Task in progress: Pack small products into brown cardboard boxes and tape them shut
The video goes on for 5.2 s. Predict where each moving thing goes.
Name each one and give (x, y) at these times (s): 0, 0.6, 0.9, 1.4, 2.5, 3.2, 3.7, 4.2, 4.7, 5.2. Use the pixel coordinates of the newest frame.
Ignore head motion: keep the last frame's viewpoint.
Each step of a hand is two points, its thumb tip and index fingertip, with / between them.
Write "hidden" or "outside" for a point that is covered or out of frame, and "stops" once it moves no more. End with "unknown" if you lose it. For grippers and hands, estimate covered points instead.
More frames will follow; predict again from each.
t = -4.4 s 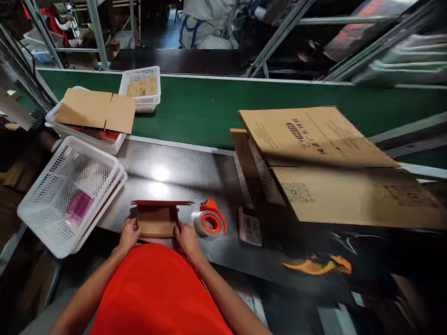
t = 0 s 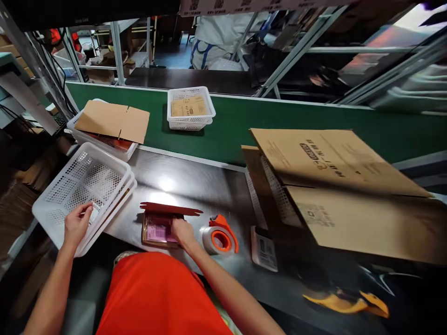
small brown cardboard mailer box: (162, 227) (162, 227) (162, 227) (162, 228) (165, 223) (165, 227) (165, 228) (168, 229) (170, 235) (170, 243)
left hand: (89, 207)/(90, 204) (93, 219)/(94, 209) (87, 209)/(89, 208) (155, 232)/(159, 229) (157, 226)/(167, 222) (138, 213)/(145, 207) (141, 218)/(144, 210) (146, 233)/(146, 214) (155, 247)/(148, 219) (149, 253)/(148, 226)
right hand: (169, 222)/(172, 223) (167, 227)/(163, 223) (167, 227)/(162, 222) (185, 244)/(180, 241) (182, 247)/(176, 244) (189, 217)/(190, 218) (186, 224)/(186, 219) (184, 237)/(185, 223) (189, 249)/(188, 227) (186, 258)/(188, 233)

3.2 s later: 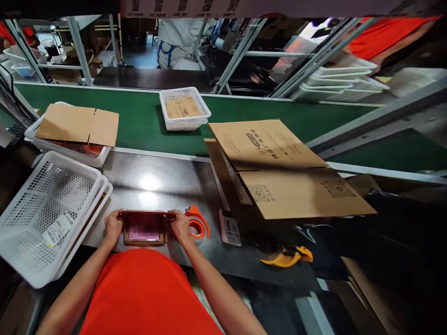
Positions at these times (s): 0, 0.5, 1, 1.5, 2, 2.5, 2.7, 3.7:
small brown cardboard mailer box: (145, 228) (146, 229) (148, 229) (151, 235) (152, 242) (149, 237) stops
left hand: (118, 219)/(125, 212) (122, 224)/(124, 214) (128, 238)/(126, 218) (138, 250)/(129, 223) (132, 257)/(130, 230) (123, 244)/(134, 229) (122, 242)/(135, 227) (121, 239)/(136, 227)
right hand: (166, 213)/(168, 214) (165, 221)/(165, 216) (164, 234)/(163, 220) (170, 245)/(167, 223) (168, 253)/(168, 229) (167, 254)/(165, 226) (172, 251)/(168, 231) (172, 238)/(168, 243)

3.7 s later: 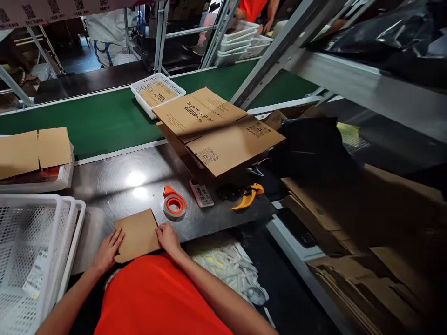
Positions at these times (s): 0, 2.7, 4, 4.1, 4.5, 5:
small brown cardboard mailer box: (136, 235) (138, 240) (121, 248) (118, 247) (117, 261) (113, 266)
left hand: (113, 252)/(124, 233) (129, 254)/(131, 234) (94, 244)/(97, 236) unknown
right hand: (158, 228)/(156, 234) (129, 250)/(136, 225) (143, 233)/(139, 223) (139, 239)/(136, 219) (137, 253)/(135, 237) (126, 257)/(127, 240)

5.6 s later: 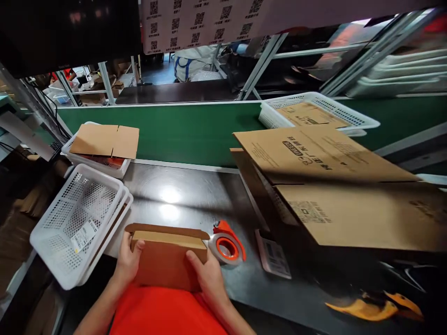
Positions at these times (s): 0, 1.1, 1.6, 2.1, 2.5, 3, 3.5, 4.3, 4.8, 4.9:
small brown cardboard mailer box: (168, 259) (169, 262) (170, 267) (170, 280) (172, 282) (171, 282) (177, 288) (170, 284) (176, 293) (176, 293)
left hand: (142, 240)/(139, 232) (130, 243)/(128, 226) (128, 243)/(127, 228) (126, 239)/(130, 228) (125, 239)/(126, 226) (126, 242)/(128, 228) (133, 239)/(136, 228) (131, 234)/(134, 223) (139, 230)/(144, 221) (142, 228)/(147, 220)
right hand: (188, 247)/(187, 237) (211, 245)/(205, 235) (211, 244)/(202, 227) (221, 257)/(210, 247) (226, 263)/(213, 261) (223, 258)/(211, 255) (229, 275)/(221, 270) (225, 264)/(220, 263) (233, 294)/(231, 284) (237, 304)/(233, 290)

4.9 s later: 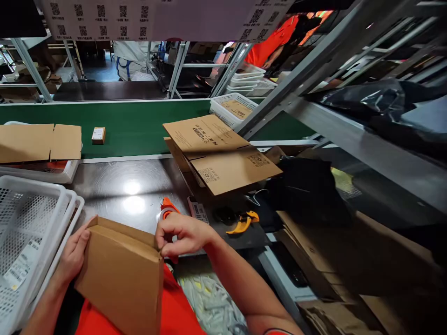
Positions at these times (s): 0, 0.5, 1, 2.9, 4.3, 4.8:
small brown cardboard mailer box: (122, 274) (121, 285) (128, 285) (130, 259) (133, 258) (123, 274)
left hand: (88, 227)/(96, 218) (93, 230)/(101, 221) (98, 226)/(104, 216) (96, 217)/(103, 199) (125, 240)/(116, 185) (91, 234)/(92, 217)
right hand: (161, 258)/(162, 248) (164, 269)/(168, 266) (177, 289)/(182, 280) (190, 287)/(172, 222) (108, 211)/(105, 220) (155, 218)/(131, 197)

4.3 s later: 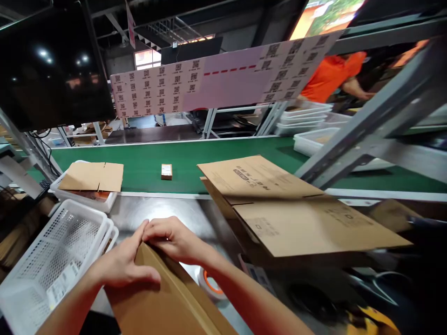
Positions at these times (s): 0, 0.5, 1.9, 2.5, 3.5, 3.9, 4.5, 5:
small brown cardboard mailer box: (164, 298) (152, 322) (154, 317) (147, 326) (145, 322) (125, 321) (122, 327) (118, 334)
left hand: (157, 277)/(151, 221) (126, 262)/(127, 247) (107, 293)/(111, 262) (102, 309)/(109, 279) (111, 331)/(106, 303) (120, 332)/(120, 275) (116, 329)/(124, 265) (117, 328)/(122, 274)
right hand: (145, 240)/(141, 249) (186, 257)/(165, 234) (181, 294)/(183, 280) (181, 297)/(182, 282) (176, 272)/(179, 274) (118, 292)/(100, 291) (107, 298)/(107, 307) (114, 291)/(102, 289)

